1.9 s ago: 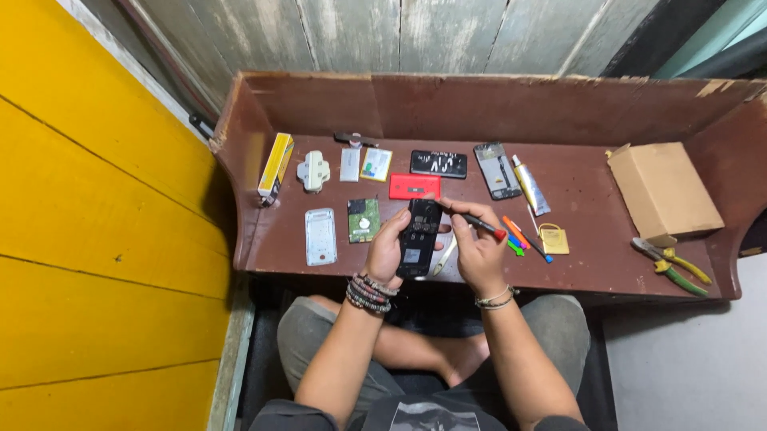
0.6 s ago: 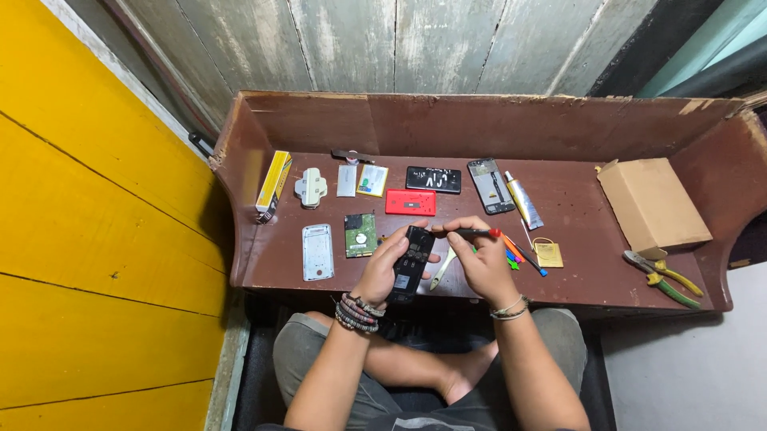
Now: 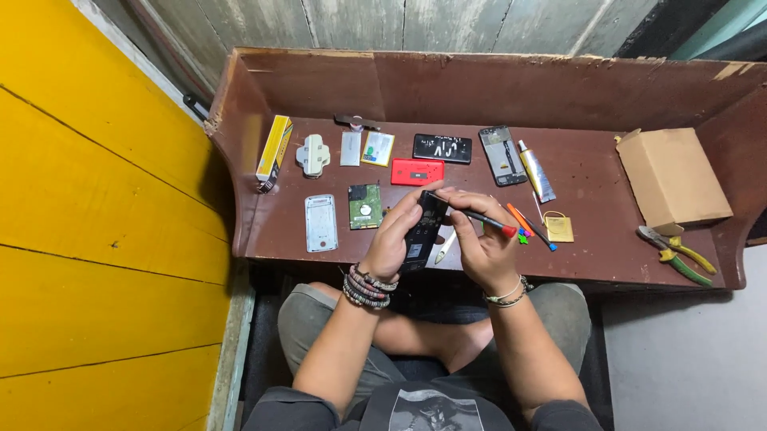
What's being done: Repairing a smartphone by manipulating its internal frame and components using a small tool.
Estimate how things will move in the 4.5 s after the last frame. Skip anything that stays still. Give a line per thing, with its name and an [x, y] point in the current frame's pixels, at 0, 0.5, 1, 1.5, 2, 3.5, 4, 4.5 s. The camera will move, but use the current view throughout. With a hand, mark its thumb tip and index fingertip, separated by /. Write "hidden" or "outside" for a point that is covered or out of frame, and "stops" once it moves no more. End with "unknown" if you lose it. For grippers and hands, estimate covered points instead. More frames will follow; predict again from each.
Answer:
small screwdriver with red cap: [482, 218] [478, 223] [488, 194] [488, 199] [487, 188] [508, 210] [499, 217] [500, 223]
left hand: [417, 205]/[438, 180] [416, 206]/[434, 179] [421, 213]/[440, 187] [421, 213]/[441, 192] [426, 215]/[439, 192] [404, 201]/[443, 182] [422, 215]/[444, 182] [427, 217]/[445, 178]
right hand: [448, 210]/[449, 203] [442, 207]/[442, 201] [462, 202]/[454, 198] [463, 209]/[456, 202] [460, 201]/[451, 197] [481, 201]/[478, 195] [467, 207]/[466, 200] [466, 212]/[463, 206]

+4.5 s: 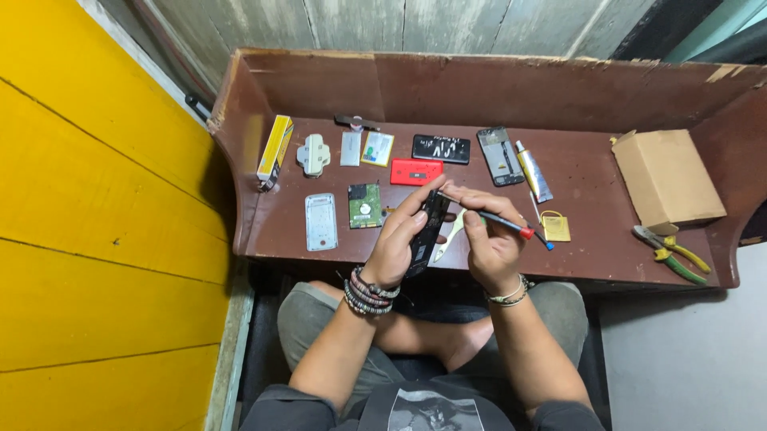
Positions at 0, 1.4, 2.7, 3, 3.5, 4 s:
black smartphone with exposed back: [427, 232] [418, 247] [414, 242] [415, 245] [413, 238] [412, 232]
small screwdriver with red cap: [495, 219] [486, 183] [482, 201] [485, 193] [491, 180] [493, 205]
left hand: [423, 214]/[441, 175] [422, 226]/[444, 204] [418, 221]/[435, 194] [419, 224]/[440, 198] [414, 213]/[436, 187] [403, 205]/[433, 188]
right hand: [461, 208]/[458, 203] [459, 202]/[449, 201] [449, 208]/[443, 206] [453, 208]/[445, 208] [465, 189]/[454, 180] [463, 204]/[458, 198]

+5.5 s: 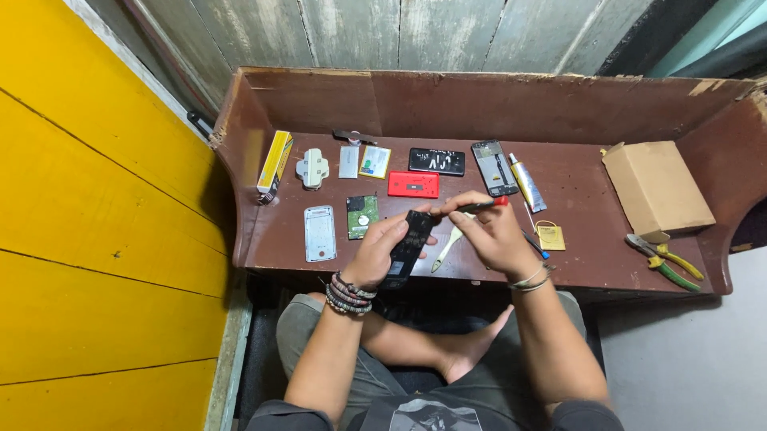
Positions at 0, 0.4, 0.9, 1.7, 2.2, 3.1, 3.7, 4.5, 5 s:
black smartphone with exposed back: [407, 247] [405, 250] [402, 248] [404, 240] [411, 242] [409, 257] [401, 253] [403, 263] [402, 262]
small screwdriver with red cap: [476, 207] [474, 190] [481, 198] [477, 223] [482, 241] [487, 199] [474, 231] [477, 228] [475, 222]
left hand: [407, 220]/[426, 202] [403, 222]/[430, 209] [399, 220]/[430, 208] [394, 212]/[420, 195] [401, 221]/[426, 196] [402, 234]/[436, 223] [393, 226]/[420, 215] [404, 237]/[428, 228] [403, 236]/[428, 228]
right hand: [447, 213]/[440, 213] [447, 206]/[436, 204] [457, 209]/[448, 202] [447, 217]/[444, 213] [447, 222]/[442, 216] [466, 216]/[455, 212] [446, 232]/[441, 226] [453, 235]/[445, 233] [452, 230]/[445, 226]

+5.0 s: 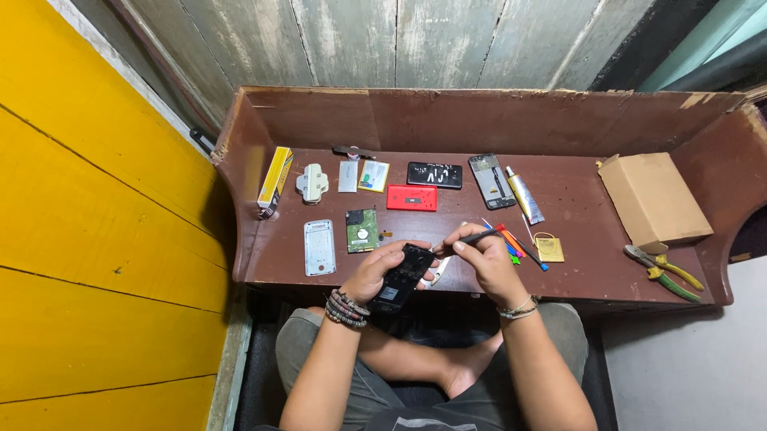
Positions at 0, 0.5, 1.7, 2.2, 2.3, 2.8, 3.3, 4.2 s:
black smartphone with exposed back: [401, 278] [404, 272] [411, 262] [408, 256] [407, 253] [408, 255] [411, 255] [417, 246]
small screwdriver with red cap: [475, 237] [475, 249] [481, 274] [495, 258] [501, 267] [493, 286] [476, 292] [438, 259]
left hand: [402, 251]/[427, 243] [400, 244]/[426, 238] [403, 237]/[425, 233] [400, 231]/[422, 229] [395, 230]/[417, 224] [399, 232]/[420, 225] [401, 228]/[421, 219] [416, 240]/[413, 228]
right hand: [451, 245]/[444, 241] [454, 248]/[447, 241] [460, 267]/[455, 259] [476, 248]/[472, 242] [486, 250]/[484, 245] [487, 265]/[480, 258] [463, 270]/[458, 265] [423, 259]/[426, 256]

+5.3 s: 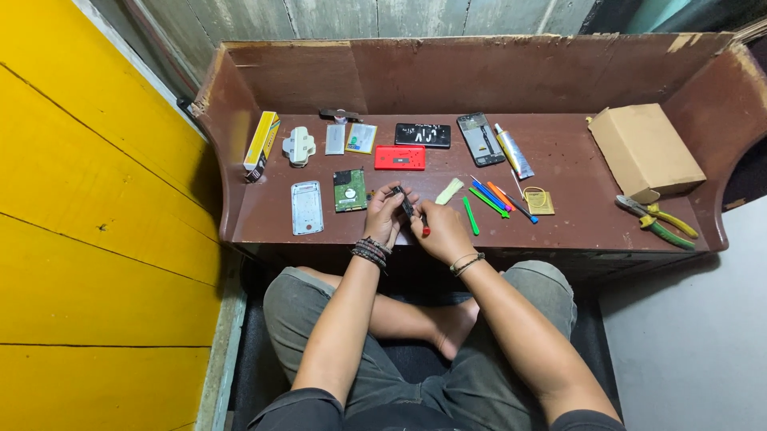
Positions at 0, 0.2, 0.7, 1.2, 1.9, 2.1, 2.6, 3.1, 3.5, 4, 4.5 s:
black smartphone with exposed back: [405, 205] [403, 204] [410, 191] [438, 222] [420, 213] [416, 200] [417, 185] stops
small screwdriver with red cap: [424, 223] [425, 222] [462, 201] [487, 199] [483, 210] [482, 206] [454, 186] [449, 191] stops
left hand: [401, 194]/[397, 183] [396, 193]/[391, 183] [388, 182]/[369, 174] [438, 237]/[424, 219] [429, 230]/[415, 213] [428, 214]/[412, 199] [430, 200]/[409, 185] [431, 197]/[408, 181] [432, 198]/[407, 177] [433, 202]/[406, 179] [432, 204]/[404, 178]
right hand: [415, 219]/[419, 222] [416, 218]/[419, 217] [453, 185]/[445, 174] [470, 175]/[456, 182] [468, 186]/[451, 189] [460, 188]/[455, 187] [453, 199]/[450, 172] [450, 200]/[447, 184] [447, 196]/[442, 188] stops

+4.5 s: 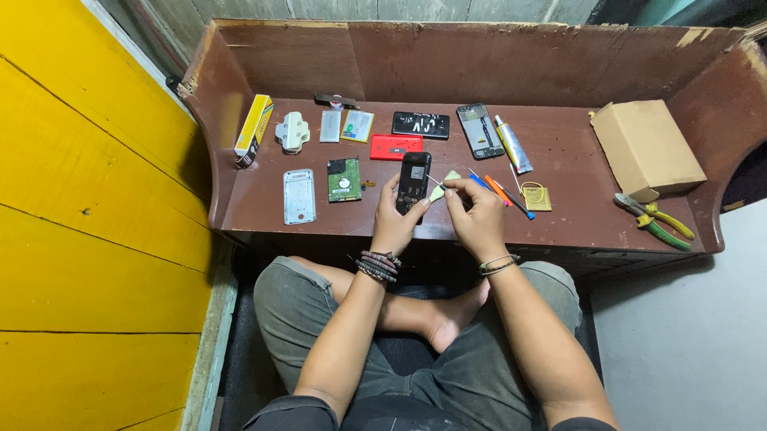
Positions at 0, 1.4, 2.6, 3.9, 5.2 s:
black smartphone with exposed back: [413, 184] [411, 182] [408, 182] [407, 184] [387, 182]
left hand: [430, 201]/[402, 173] [428, 199]/[401, 173] [426, 204]/[394, 171] [418, 205]/[398, 176] [394, 192]/[386, 173]

